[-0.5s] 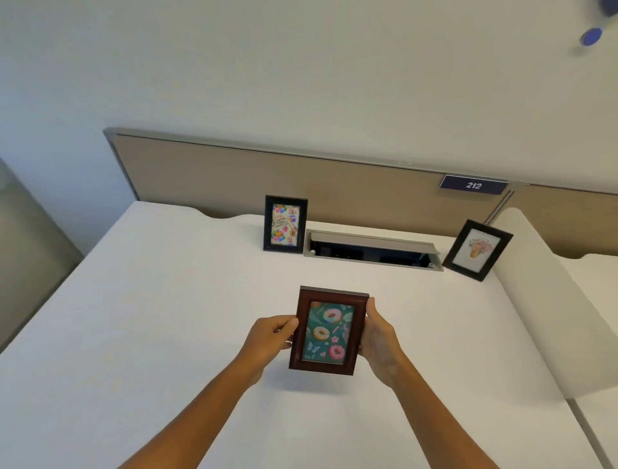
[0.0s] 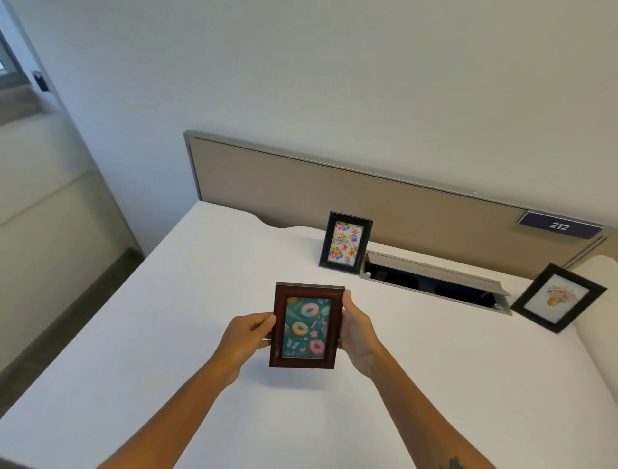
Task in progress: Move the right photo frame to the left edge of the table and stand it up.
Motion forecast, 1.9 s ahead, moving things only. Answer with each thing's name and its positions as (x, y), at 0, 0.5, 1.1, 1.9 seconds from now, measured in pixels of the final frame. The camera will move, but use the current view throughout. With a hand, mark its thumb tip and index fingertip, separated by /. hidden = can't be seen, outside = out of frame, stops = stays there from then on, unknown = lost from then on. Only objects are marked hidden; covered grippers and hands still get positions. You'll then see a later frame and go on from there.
dark brown photo frame with donut picture: (306, 327) (244, 266) (207, 210) (202, 205)
left hand: (271, 317)/(279, 319) (214, 259)/(219, 260) (185, 207)/(189, 210) (179, 202)/(182, 207)
right hand: (344, 291)/(313, 303) (275, 231)/(252, 252) (227, 179)/(214, 202) (218, 175)/(208, 200)

